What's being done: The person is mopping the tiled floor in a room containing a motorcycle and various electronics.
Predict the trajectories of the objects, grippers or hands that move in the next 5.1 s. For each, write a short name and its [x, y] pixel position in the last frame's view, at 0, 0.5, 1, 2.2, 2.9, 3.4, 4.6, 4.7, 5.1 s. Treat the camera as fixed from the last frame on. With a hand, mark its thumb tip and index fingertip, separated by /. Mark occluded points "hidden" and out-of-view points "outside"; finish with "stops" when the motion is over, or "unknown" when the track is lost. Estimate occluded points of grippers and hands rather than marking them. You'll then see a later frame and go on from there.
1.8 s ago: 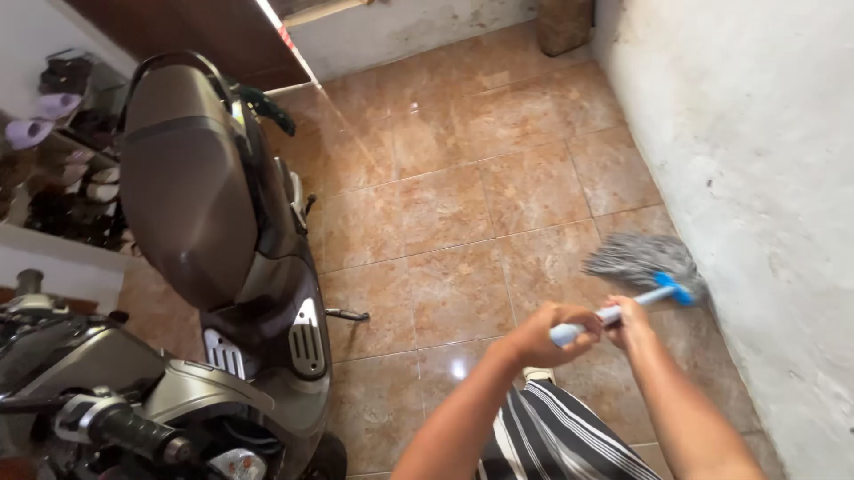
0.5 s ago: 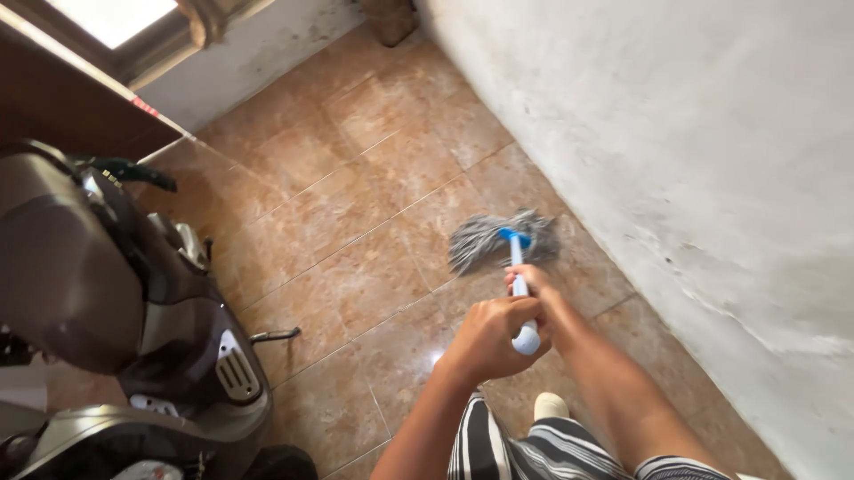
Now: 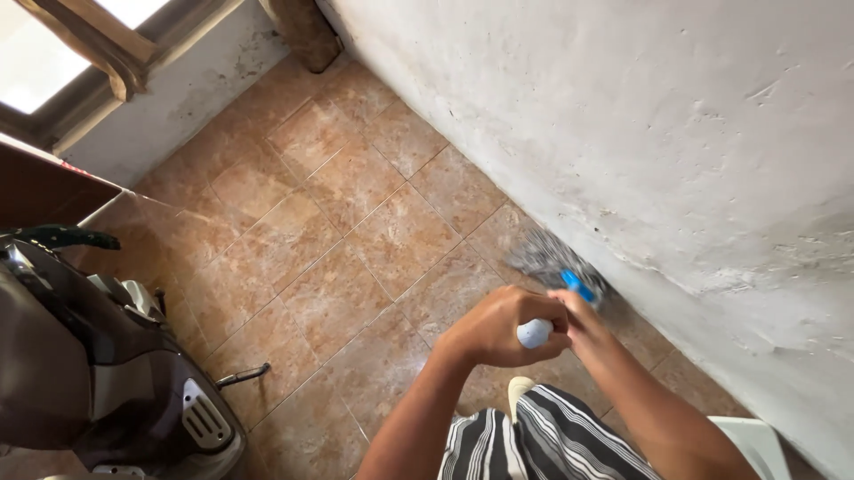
string mop with light blue handle: [575, 285] [536, 293] [403, 361] outside [162, 474] outside [252, 476] outside outside
left hand: [559, 344]/[557, 335] [504, 400]/[500, 401] outside outside outside outside outside outside outside
right hand: [544, 290]/[543, 295] [505, 312]/[508, 315] [414, 389]/[416, 393] outside [269, 476]/[275, 476] outside outside outside outside

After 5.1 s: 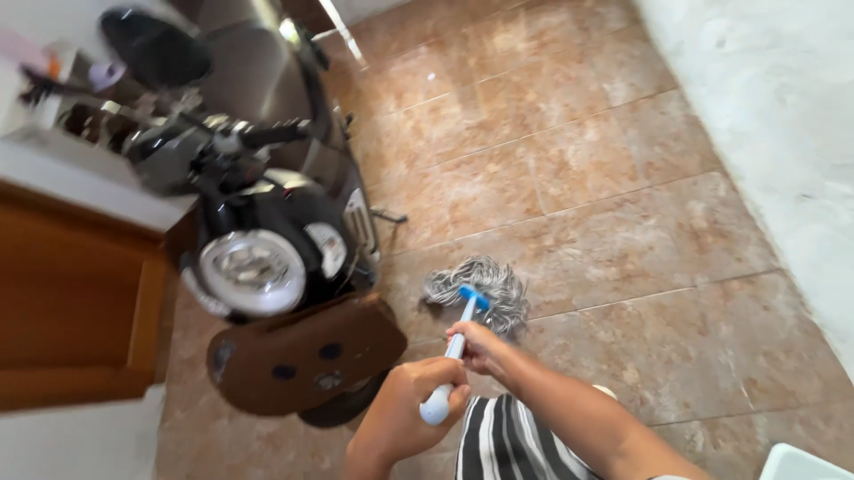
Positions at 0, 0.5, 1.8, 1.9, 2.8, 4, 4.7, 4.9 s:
string mop with light blue handle: [472, 300] [725, 221] [799, 200] outside outside [689, 382] outside outside
left hand: [466, 393]/[459, 390] [683, 350]/[684, 343] [814, 322]/[808, 315] [851, 335]/[851, 329] outside outside outside outside
right hand: [447, 331]/[452, 335] [652, 279]/[649, 286] [694, 260]/[696, 266] [734, 278]/[731, 286] [800, 420]/[795, 422] [610, 352]/[611, 361] [848, 466]/[846, 473] outside

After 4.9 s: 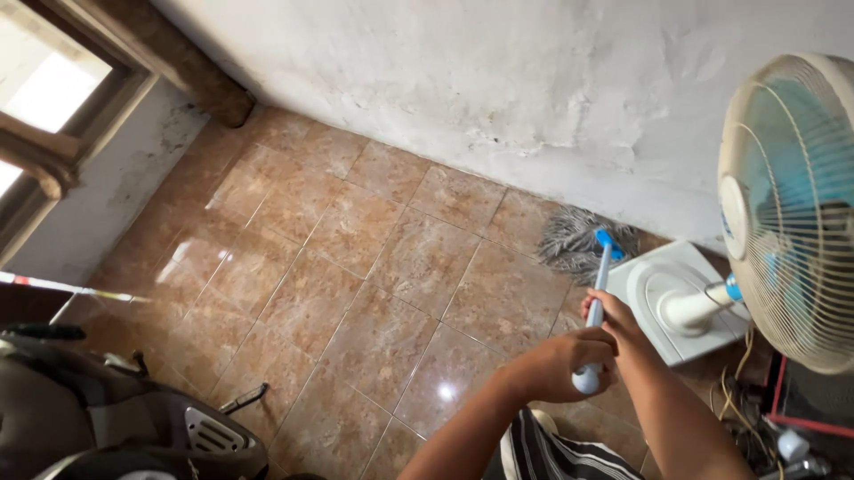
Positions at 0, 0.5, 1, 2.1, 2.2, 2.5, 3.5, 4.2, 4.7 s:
string mop with light blue handle: [607, 247] [564, 244] [403, 180] [522, 238] [511, 235] [445, 230] [416, 288] outside [408, 423]
left hand: [608, 381]/[609, 370] [506, 344]/[500, 339] [330, 268]/[320, 266] [424, 336]/[419, 331] [412, 332]/[407, 329] [400, 349]/[392, 344] outside/[377, 479] outside outside
right hand: [587, 287]/[590, 296] [539, 283]/[546, 288] [397, 247]/[400, 252] [495, 287]/[498, 292] [482, 289]/[485, 292] [434, 291]/[439, 297] [421, 360]/[427, 369] outside [419, 420]/[420, 427]

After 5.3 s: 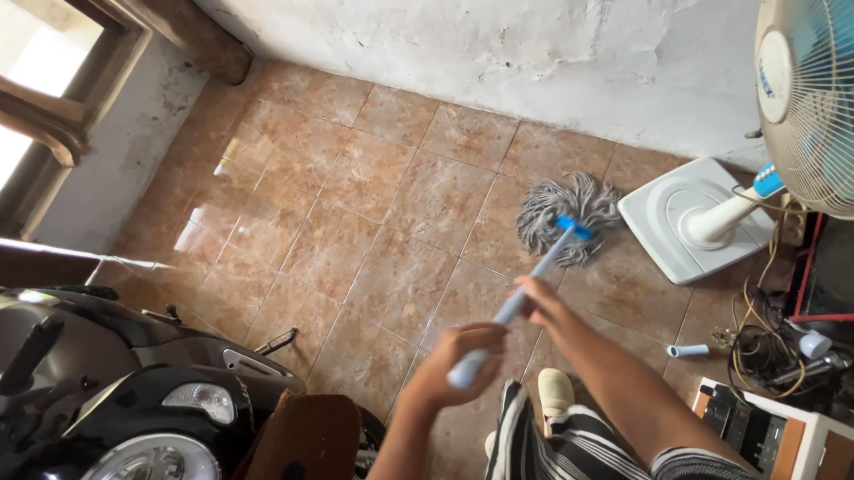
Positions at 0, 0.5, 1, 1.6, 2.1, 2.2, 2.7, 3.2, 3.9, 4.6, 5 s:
string mop with light blue handle: [571, 229] [536, 270] [675, 255] [546, 422] [685, 385] [692, 400] outside outside outside outside outside
left hand: [495, 360]/[502, 349] [572, 364]/[562, 354] [656, 418]/[652, 404] outside outside outside outside outside outside outside outside
right hand: [516, 278]/[515, 283] [520, 295]/[520, 304] [618, 296]/[618, 300] [521, 398]/[518, 409] [617, 397]/[613, 405] [619, 405]/[617, 412] outside outside outside outside outside

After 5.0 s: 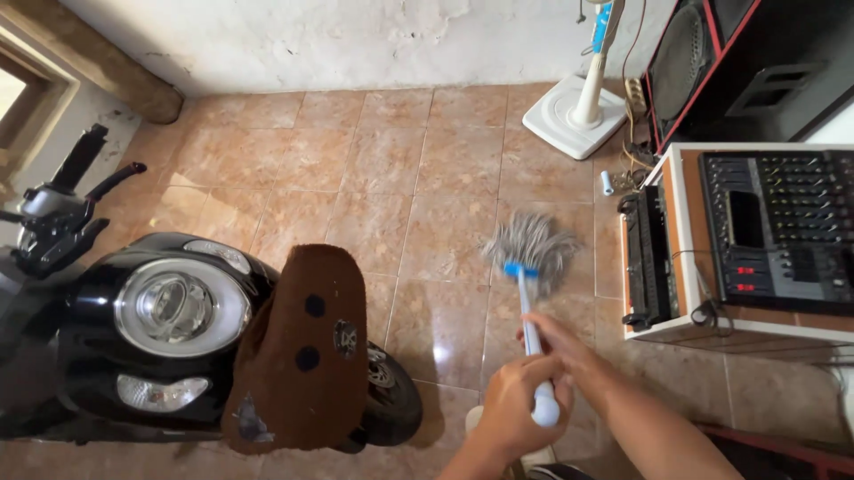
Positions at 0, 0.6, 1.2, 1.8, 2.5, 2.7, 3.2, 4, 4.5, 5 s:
string mop with light blue handle: [520, 273] [494, 255] [457, 234] [358, 374] [484, 470] outside outside outside outside outside
left hand: [565, 381]/[559, 381] [565, 354]/[553, 361] [504, 370]/[498, 372] outside outside outside outside outside outside outside
right hand: [524, 311]/[522, 325] [510, 309]/[510, 320] [477, 294]/[476, 307] [396, 413]/[402, 417] [504, 479]/[506, 479] outside outside [572, 460]/[574, 471] [687, 426]/[691, 437] [740, 417]/[737, 422]

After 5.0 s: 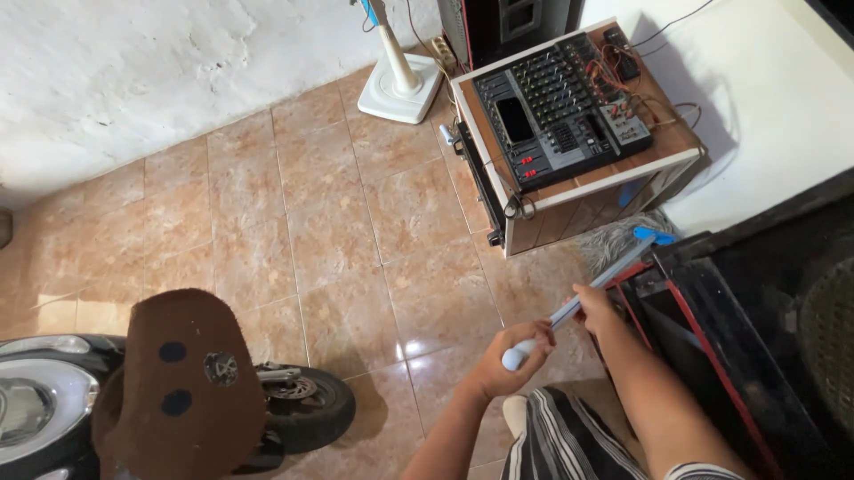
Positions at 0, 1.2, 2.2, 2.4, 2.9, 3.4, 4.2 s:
string mop with light blue handle: [649, 239] outside outside outside outside outside outside
left hand: [545, 348]/[545, 348] outside outside outside outside outside outside
right hand: [574, 284]/[575, 289] outside outside outside outside outside outside

